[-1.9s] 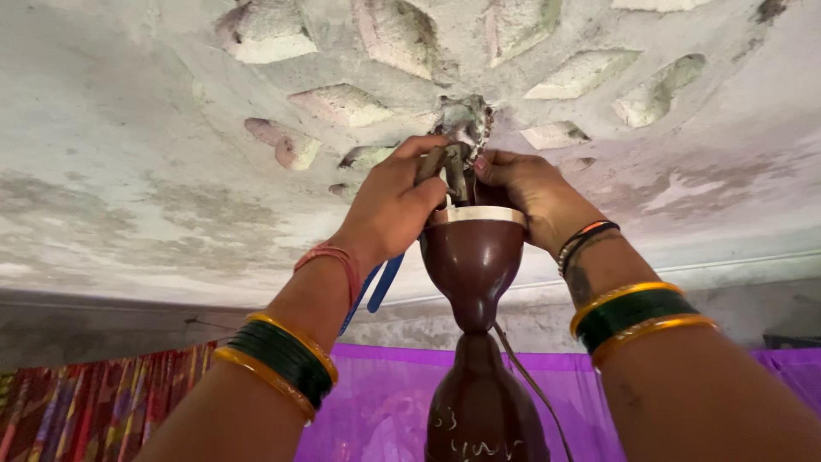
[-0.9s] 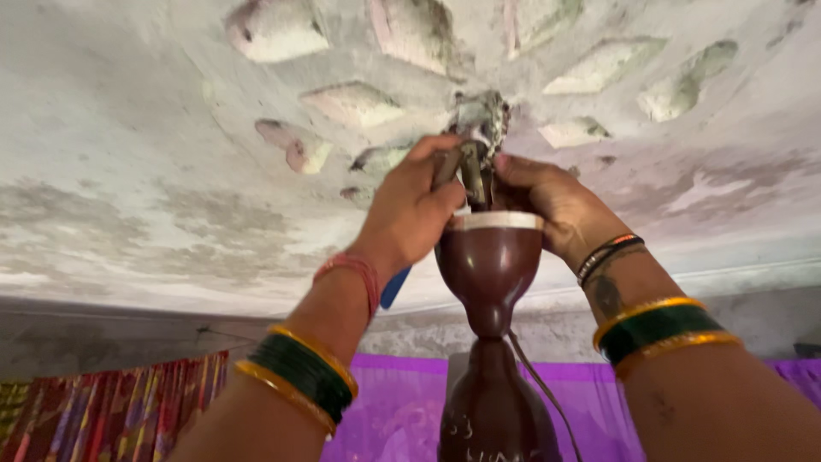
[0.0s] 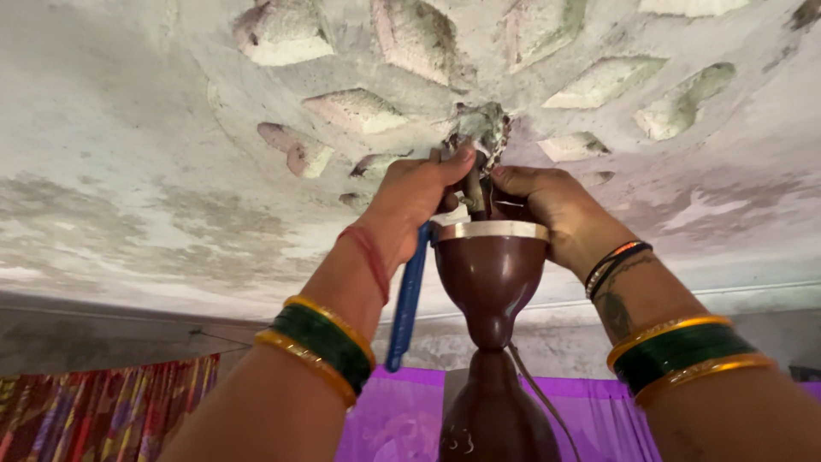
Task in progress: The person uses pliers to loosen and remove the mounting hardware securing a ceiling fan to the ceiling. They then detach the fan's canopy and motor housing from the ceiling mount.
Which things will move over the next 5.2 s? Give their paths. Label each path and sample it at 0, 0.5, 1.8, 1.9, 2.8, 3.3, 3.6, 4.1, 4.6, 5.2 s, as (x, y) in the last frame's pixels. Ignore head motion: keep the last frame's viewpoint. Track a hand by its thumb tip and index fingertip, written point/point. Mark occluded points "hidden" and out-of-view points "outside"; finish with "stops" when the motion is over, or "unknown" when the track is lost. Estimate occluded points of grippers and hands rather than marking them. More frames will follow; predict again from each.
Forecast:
blue-handled pliers: (416, 259) (413, 260) (549, 161) (554, 162) (558, 255) (562, 243) (560, 237) (569, 213) (563, 222) (570, 170)
left hand: (474, 151)/(472, 175) (420, 106)/(434, 166) (386, 132)/(442, 162) (436, 139)/(468, 164) (457, 153)/(468, 177) (460, 151)/(475, 179) (461, 153)/(475, 179) (455, 144)/(477, 181) (451, 146)/(476, 188) (448, 146)/(477, 181)
right hand: (495, 169)/(483, 174) (539, 149)/(542, 135) (619, 205)/(588, 124) (627, 216)/(597, 139) (547, 301)/(547, 297) (566, 252)/(570, 269) (566, 254)/(575, 268) (569, 210)/(581, 236) (622, 300)/(612, 201) (677, 174)/(638, 140)

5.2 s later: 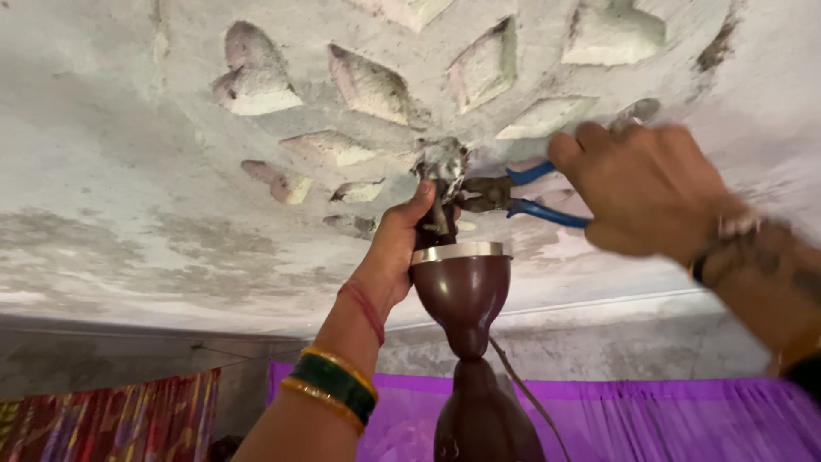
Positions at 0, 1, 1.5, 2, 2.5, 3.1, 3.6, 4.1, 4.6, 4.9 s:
blue-handled pliers: (536, 193) (529, 242) (537, 181) (542, 236) (556, 186) (540, 195) (548, 198) (549, 238) (558, 230) (551, 248)
left hand: (427, 178)/(457, 206) (432, 182)/(455, 212) (428, 177)/(456, 207) (441, 180)/(459, 207) (429, 182)/(451, 202) (427, 184)/(443, 213) (430, 180)/(449, 208) (446, 179)/(461, 208) stops
right hand: (626, 193)/(592, 165) (587, 285)/(583, 249) (589, 203)/(586, 145) (588, 271)/(599, 238) (570, 186)/(573, 157) (571, 203)/(573, 176) (574, 211)/(567, 187) (566, 245)/(566, 223) (555, 223)/(558, 218) (556, 249)/(556, 245)

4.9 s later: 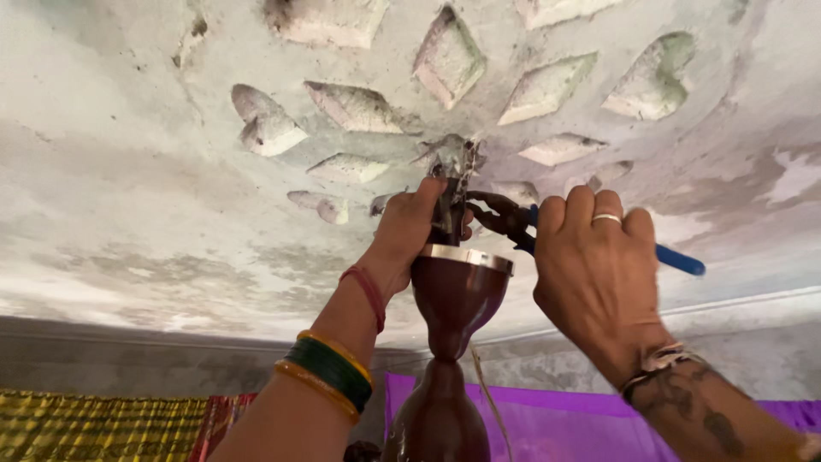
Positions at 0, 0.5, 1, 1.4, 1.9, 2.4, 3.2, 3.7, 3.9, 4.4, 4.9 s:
blue-handled pliers: (559, 240) (555, 271) (497, 238) (493, 244) (491, 238) (499, 248) (525, 235) (570, 164) (574, 170) (533, 257) (529, 244)
left hand: (443, 180)/(462, 207) (439, 181)/(460, 206) (428, 181)/(453, 209) (427, 178)/(450, 205) (428, 183)/(451, 209) (431, 174)/(452, 206) (438, 168)/(446, 194) (438, 198)/(445, 216) (444, 196)/(448, 217) (452, 182)/(422, 179) (449, 179)/(415, 165)
right hand: (568, 240)/(564, 235) (519, 244)/(534, 243) (469, 192)/(461, 198) (460, 190)/(457, 207) (463, 187)/(455, 199) (464, 181)/(461, 207) (483, 153)/(484, 184) (597, 64)/(582, 91) (584, 79)/(575, 100) (574, 151)/(514, 173) (550, 146)/(548, 180)

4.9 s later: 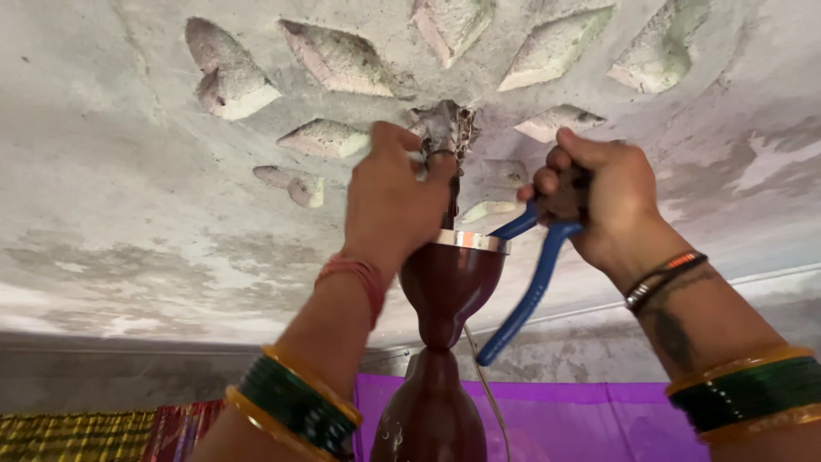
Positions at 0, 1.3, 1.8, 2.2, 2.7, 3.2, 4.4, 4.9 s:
blue-handled pliers: (539, 234) (395, 232) (406, 234) (414, 231) (413, 230) (416, 230) (402, 237) (405, 234)
left hand: (450, 158)/(409, 143) (428, 193)/(457, 198) (433, 194)/(452, 210) (433, 193)/(448, 213) (437, 189)/(444, 210) (430, 187)/(440, 203) (419, 170)/(421, 206) (415, 167)/(418, 197)
right hand: (565, 122)/(563, 160) (484, 170)/(469, 171) (500, 162)/(476, 173) (502, 142)/(480, 172) (490, 154)/(472, 182) (465, 170)/(457, 169) (460, 173)/(444, 182) (458, 171)/(442, 182)

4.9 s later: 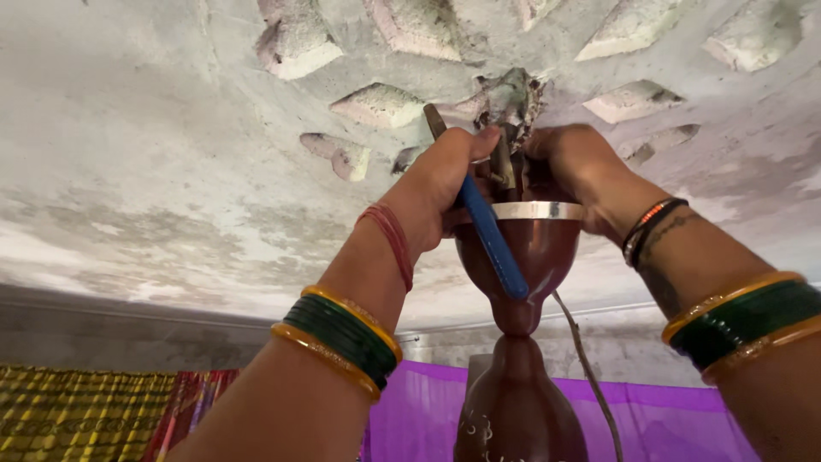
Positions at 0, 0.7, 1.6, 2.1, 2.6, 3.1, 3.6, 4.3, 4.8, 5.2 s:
right hand: (530, 140)/(512, 150) (527, 134)/(514, 148) (536, 137)/(530, 152) (551, 125)/(530, 141) (523, 136)/(501, 151) (525, 135)/(508, 149) (552, 143)/(537, 138) (533, 134)/(510, 142) (529, 147)/(509, 143) (533, 143)/(524, 158)

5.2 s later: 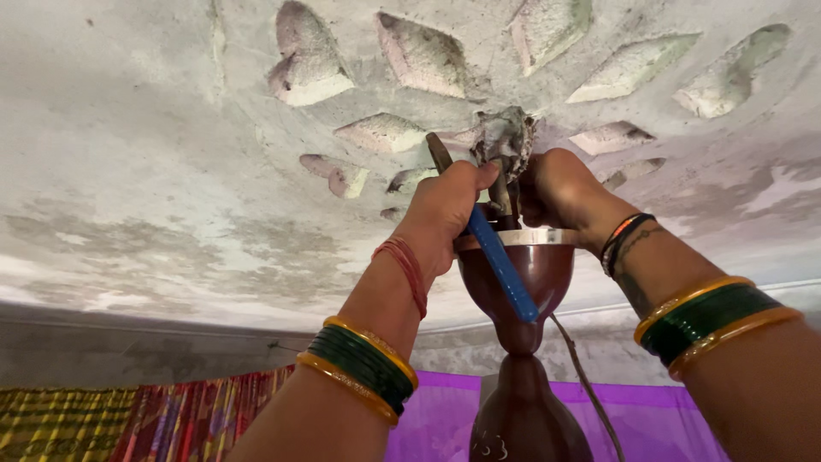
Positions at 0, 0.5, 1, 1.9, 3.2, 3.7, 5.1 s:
blue-handled pliers: (480, 226) (472, 227) (471, 226) (477, 226) (640, 129) (603, 238) (606, 243)
left hand: (491, 162)/(488, 189) (480, 189)/(481, 205) (485, 165)/(486, 195) (490, 164)/(488, 198) (538, 213)/(525, 209) (515, 154)/(517, 193) (507, 158)/(517, 181)
right hand: (522, 173)/(514, 186) (520, 174)/(509, 178) (526, 171)/(511, 185) (524, 167)/(504, 180) (628, 145)/(618, 155) (601, 261)/(633, 267) (600, 259)/(640, 264)

